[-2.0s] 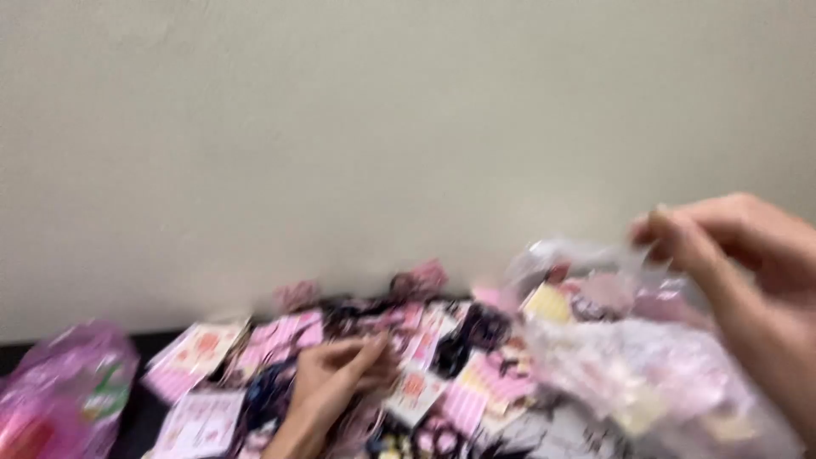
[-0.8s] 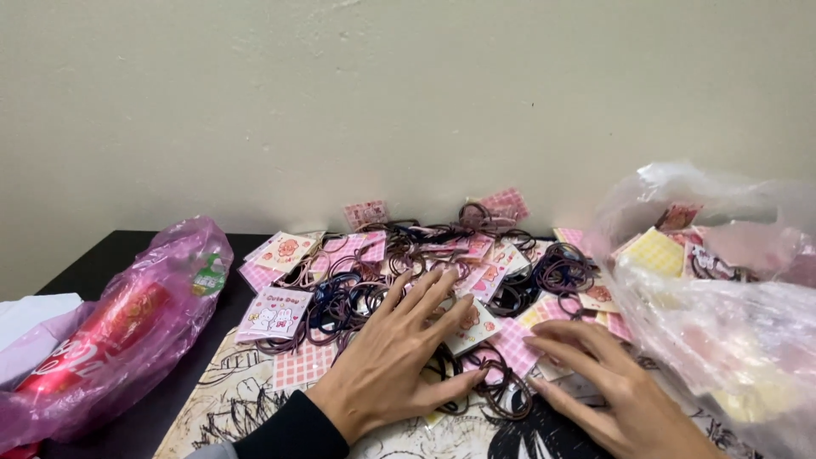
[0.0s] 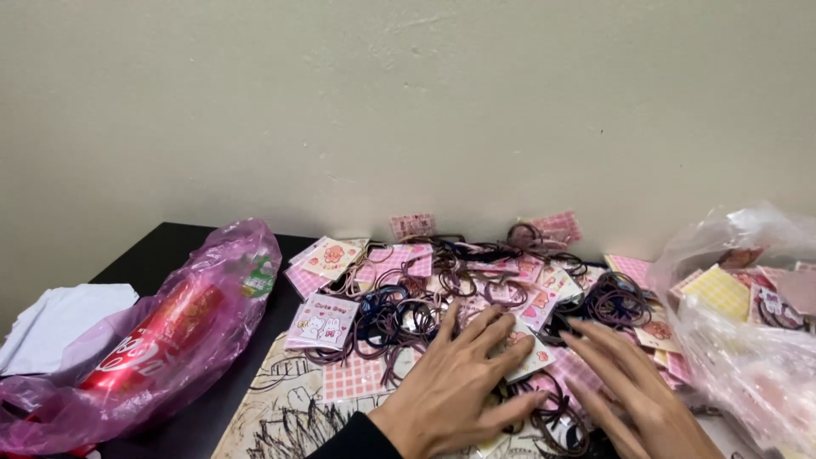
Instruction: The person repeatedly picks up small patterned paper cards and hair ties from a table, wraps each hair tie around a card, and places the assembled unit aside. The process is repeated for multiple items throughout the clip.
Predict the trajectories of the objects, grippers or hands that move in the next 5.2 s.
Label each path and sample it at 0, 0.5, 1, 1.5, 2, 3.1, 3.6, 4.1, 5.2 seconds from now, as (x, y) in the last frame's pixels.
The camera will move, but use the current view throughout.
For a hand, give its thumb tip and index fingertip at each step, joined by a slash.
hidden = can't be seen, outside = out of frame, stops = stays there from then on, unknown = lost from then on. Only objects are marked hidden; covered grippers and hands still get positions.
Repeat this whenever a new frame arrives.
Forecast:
yellow gingham card packet with cartoon front: (528, 357) (530, 357) (526, 329) (487, 300) (453, 300) (420, 266) (426, 260) (429, 284) (446, 276)
left hand: (547, 399)/(537, 340) (522, 365)/(524, 351) (523, 329)/(524, 321) (475, 293)/(474, 277) (461, 295)/(450, 265) (428, 282)/(422, 235) (436, 289)/(436, 236) (440, 291)/(415, 224) (449, 290)/(458, 285)
right hand: (581, 392)/(563, 336) (544, 240)/(602, 180) (620, 165)/(677, 103) (558, 198)/(606, 132) (528, 230)/(550, 207) (513, 268)/(527, 206) (550, 252)/(593, 187) (531, 267)/(600, 205) (489, 309)/(500, 304)

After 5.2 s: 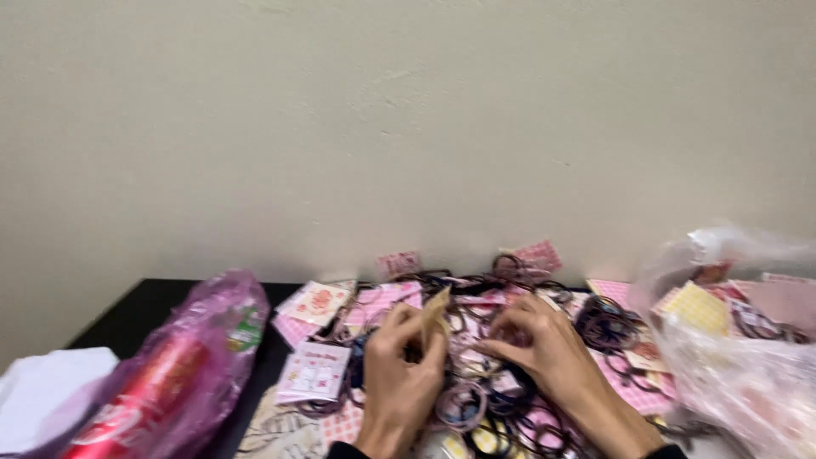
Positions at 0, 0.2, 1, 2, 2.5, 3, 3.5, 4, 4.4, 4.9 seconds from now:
yellow gingham card packet with cartoon front: (435, 316) (442, 317) (465, 350) (466, 322) (452, 324) (455, 340) (458, 344) (459, 343) (461, 343) (466, 340)
mauve hair tie: (491, 342) (487, 328) (454, 315) (486, 301) (478, 313) (469, 327) (463, 317) (465, 319) (471, 316) (496, 304)
left hand: (439, 330)/(447, 325) (453, 333)/(456, 327) (480, 356)/(477, 356) (454, 328)/(457, 320) (460, 332)/(465, 322) (474, 353)/(477, 337) (467, 338)/(477, 343) (468, 346)/(474, 340) (472, 354)/(475, 335) (468, 353)/(469, 340)
right hand: (480, 346)/(490, 340) (486, 338)/(489, 333) (470, 341)/(464, 315) (493, 322)/(489, 309) (485, 331)/(477, 305) (473, 341)/(467, 314) (479, 338)/(468, 313) (474, 343)/(465, 317) (478, 345)/(477, 311) (501, 325)/(508, 295)

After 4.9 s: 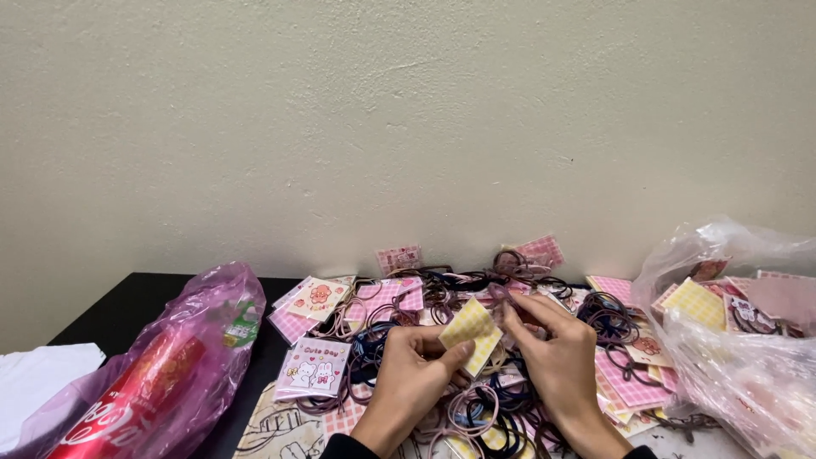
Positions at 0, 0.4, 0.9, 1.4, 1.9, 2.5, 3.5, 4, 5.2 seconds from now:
yellow gingham card packet with cartoon front: (471, 337) (448, 351) (442, 354) (452, 361) (452, 362) (447, 341) (475, 328) (470, 316) (461, 331)
mauve hair tie: (500, 301) (472, 309) (456, 331) (477, 334) (486, 326) (466, 310) hidden hidden hidden
left hand: (473, 349)/(474, 336) (460, 327)/(459, 318) (459, 330)/(455, 323) (476, 354)/(465, 325) (478, 344)/(471, 327) (462, 322)/(456, 304) (478, 342)/(476, 321) (457, 318)/(455, 312) (472, 329)/(478, 330)
right hand: (505, 321)/(512, 292) (495, 324)/(490, 294) (465, 327)/(456, 311) (477, 333)/(472, 322) (487, 308)/(461, 326) (469, 331)/(462, 319) (473, 322)/(461, 327) (469, 334)/(459, 324) (486, 313)/(481, 302)

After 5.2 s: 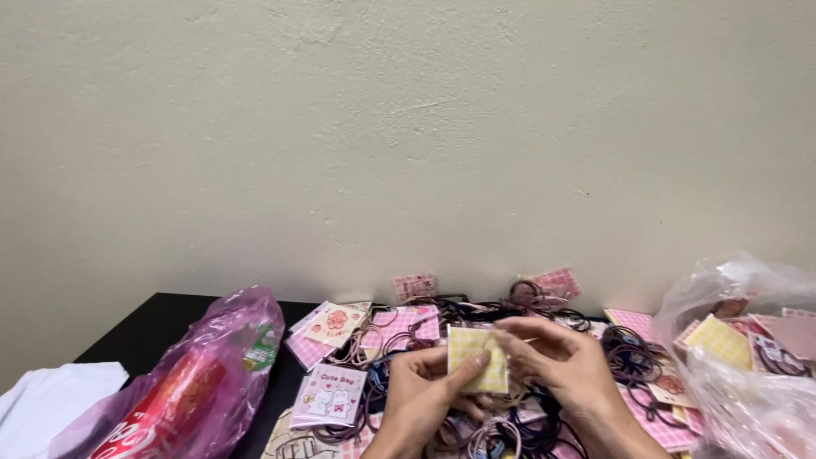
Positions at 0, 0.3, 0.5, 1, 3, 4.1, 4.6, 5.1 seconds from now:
yellow gingham card packet with cartoon front: (478, 360) (479, 355) (481, 357) (486, 360) hidden (748, 331) stops
pink gingham card packet with cartoon front: hidden hidden hidden hidden (571, 347) (571, 347) (564, 340) (531, 322)
left hand: (490, 358)/(495, 359) (492, 359)/(495, 355) (494, 363)/(496, 356) (488, 354)/(495, 347) (464, 345)/(482, 364) (475, 350)/(490, 366) (476, 350)/(491, 364) (498, 366)/(476, 318)
right hand: (503, 342)/(498, 330) (515, 320)/(502, 344) (510, 336)/(502, 337) (509, 338)/(506, 333) (652, 338)/(638, 329) (580, 311)/(574, 297) (548, 361)/(556, 323) (526, 330)/(555, 355)

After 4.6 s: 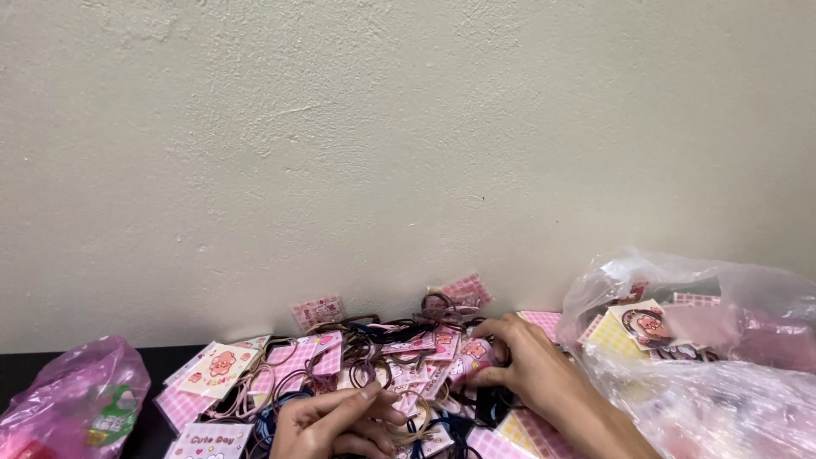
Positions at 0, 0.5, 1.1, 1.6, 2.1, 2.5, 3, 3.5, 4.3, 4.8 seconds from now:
pink gingham card packet with cartoon front: (473, 361) (424, 354) (378, 393) (373, 416) (386, 419) (388, 424) (394, 416) (354, 412) (356, 414) (347, 419)
black hair tie: (492, 405) (492, 405) hidden hidden hidden hidden hidden hidden (476, 423) (466, 397)
left hand: (377, 388)/(397, 400) (396, 406)/(379, 349) (393, 401)/(400, 407) (391, 401)/(402, 406) (403, 418)/(412, 418) (409, 417)/(415, 414) (407, 426)/(414, 409) (385, 391)/(391, 401) (387, 396)/(389, 385) (385, 398)/(387, 391)
right hand: (463, 383)/(471, 340) (428, 358)/(460, 382) (394, 390)/(390, 344) (389, 395)/(373, 382) (394, 402)/(391, 395) (402, 396)/(401, 389) (424, 360)/(418, 354) (417, 354)/(413, 375) (447, 418)/(469, 432) (458, 397)/(467, 414)

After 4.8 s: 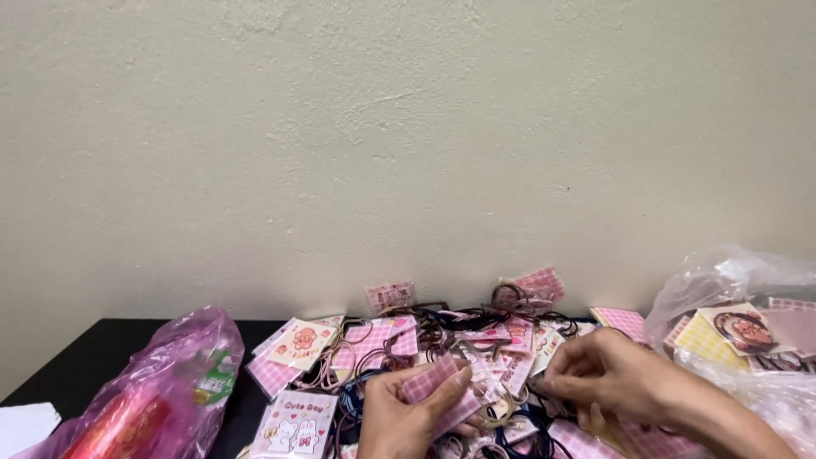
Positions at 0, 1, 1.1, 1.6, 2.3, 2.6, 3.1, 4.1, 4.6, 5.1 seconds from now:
pink gingham card packet with cartoon front: (441, 394) (443, 393) (442, 391) (445, 392) (447, 397) (443, 399) (439, 390) (456, 380) (469, 372) (475, 376)
black hair tie: (543, 386) (476, 375) (475, 374) (478, 369) (470, 374) (462, 382) (466, 375) hidden hidden hidden
left hand: (470, 379)/(469, 373) (491, 404)/(478, 381) (486, 410)/(474, 376) (490, 414)/(465, 367) (483, 421)/(464, 373) (477, 403)/(469, 376) (475, 411)/(462, 372) (456, 387)/(451, 366) (455, 383)/(453, 368) (463, 382)/(461, 367)
right hand: (538, 385)/(548, 403) (478, 383)/(483, 375) (473, 385)/(475, 380) (481, 390)/(484, 366) (483, 395)/(481, 374) (475, 393)/(472, 379) (473, 394)/(469, 373) (474, 397)/(468, 374) (478, 394)/(469, 378) (470, 403)/(462, 380)

